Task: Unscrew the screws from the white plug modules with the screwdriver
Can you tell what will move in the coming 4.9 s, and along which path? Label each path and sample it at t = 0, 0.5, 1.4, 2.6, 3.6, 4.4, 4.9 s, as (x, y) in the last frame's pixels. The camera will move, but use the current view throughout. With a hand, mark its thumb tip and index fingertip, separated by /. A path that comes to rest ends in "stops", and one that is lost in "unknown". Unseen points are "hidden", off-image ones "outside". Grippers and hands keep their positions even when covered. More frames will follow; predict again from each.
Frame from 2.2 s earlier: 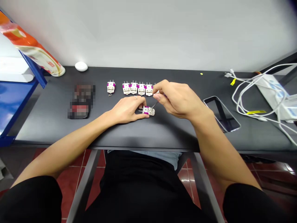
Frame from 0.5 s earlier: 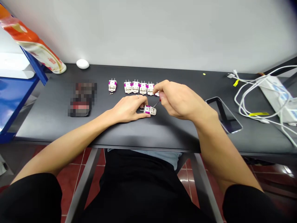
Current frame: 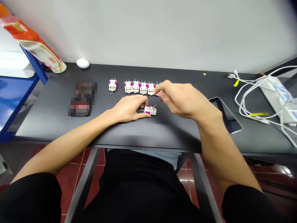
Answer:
purple-handled screwdriver: (161, 101) (161, 99) (163, 100) (164, 99) (166, 97) (165, 97) (165, 100)
right hand: (161, 95)/(154, 93) (163, 95)/(158, 98) (167, 95)/(155, 94) (167, 97)/(158, 92) (167, 95)/(161, 89) (168, 96)/(161, 89) (168, 98)/(160, 92)

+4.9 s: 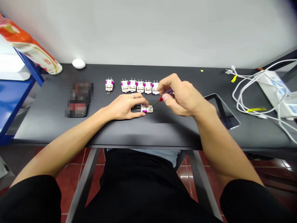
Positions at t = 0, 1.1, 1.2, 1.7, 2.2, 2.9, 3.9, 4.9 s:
purple-handled screwdriver: (161, 98) (155, 101) (155, 101) (155, 98) stops

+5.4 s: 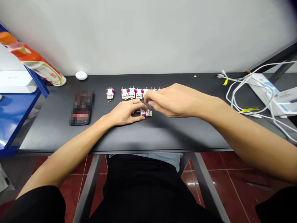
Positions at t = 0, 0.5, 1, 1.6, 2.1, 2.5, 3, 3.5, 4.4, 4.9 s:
purple-handled screwdriver: (152, 107) (152, 107) (153, 106) (151, 105) (152, 105) (153, 105) (153, 105) (155, 105) (164, 101) (166, 101)
white and magenta plug module: (146, 113) (146, 113) (146, 113) (146, 113) (146, 113) (146, 113) (146, 113) (146, 113) (145, 113) (139, 108)
left hand: (144, 118)/(146, 111) (144, 118)/(146, 111) (144, 118)/(146, 112) (144, 118)/(146, 111) (144, 118)/(146, 111) (144, 118)/(146, 112) (144, 118)/(146, 112) (144, 118)/(147, 112) (143, 117)/(145, 111) (133, 110)/(142, 108)
right hand: (151, 104)/(149, 104) (153, 106)/(149, 106) (153, 106)/(148, 105) (151, 107)/(152, 107) (152, 105)/(151, 106) (154, 106)/(151, 107) (153, 107)/(151, 106) (154, 107)/(154, 107) (163, 99)/(160, 99) (160, 100)/(162, 98)

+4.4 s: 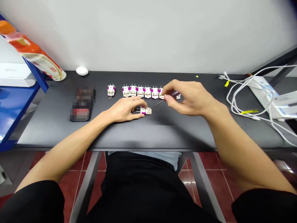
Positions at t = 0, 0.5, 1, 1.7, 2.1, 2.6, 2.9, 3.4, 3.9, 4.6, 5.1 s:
purple-handled screwdriver: (166, 100) (168, 100) (161, 101) (148, 113) (144, 111) (139, 111) (133, 109) (119, 99) (139, 92) (156, 88) (156, 86)
white and magenta plug module: (146, 111) (140, 106) (137, 104) (124, 111) (123, 110) (117, 99) (118, 94) (118, 91) stops
left hand: (143, 115)/(146, 109) (134, 108)/(143, 106) (132, 106)/(143, 104) (120, 112)/(130, 110) (123, 115)/(126, 108) (117, 103)/(118, 97) (118, 98)/(119, 93) (112, 90)/(120, 84) (117, 89)/(121, 83) (126, 96)/(127, 83) (129, 102)/(130, 89)
right hand: (165, 97)/(162, 98) (162, 98)/(164, 97) (154, 102)/(159, 100) (146, 116)/(140, 114) (141, 115)/(137, 114) (135, 115)/(134, 116) (130, 111)/(129, 113) (118, 100)/(116, 102) (136, 95)/(135, 94) (154, 90)/(148, 88) (156, 88)/(151, 86)

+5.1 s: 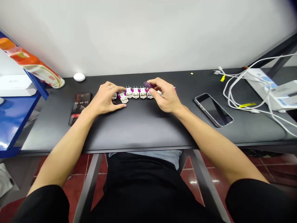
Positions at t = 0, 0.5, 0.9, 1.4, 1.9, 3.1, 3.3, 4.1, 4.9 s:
purple-handled screwdriver: (149, 87) (151, 89) (146, 94) (145, 97) (147, 100) (148, 100) (148, 100) (147, 99) (150, 98)
white and magenta plug module: (123, 98) (132, 108) (139, 112) (139, 112) (141, 113) stops
left hand: (125, 104)/(125, 91) (134, 116)/(136, 105) (139, 117)/(140, 110) (139, 117)/(140, 110) (142, 118)/(142, 111) stops
right hand: (149, 89)/(144, 86) (148, 90)/(149, 78) (145, 96)/(142, 82) (146, 99)/(140, 86) (144, 97)/(137, 90) (144, 99)/(141, 93) (146, 98)/(143, 89) (144, 99)/(139, 90) (144, 97)/(144, 95)

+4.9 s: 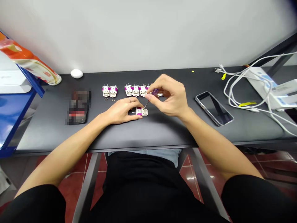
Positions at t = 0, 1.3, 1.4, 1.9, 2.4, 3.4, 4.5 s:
right hand: (145, 95)/(145, 93) (148, 96)/(142, 92) (149, 95)/(141, 92) (150, 97)/(138, 88) (149, 96)/(144, 94) (148, 98)/(143, 93) (148, 96)/(138, 83)

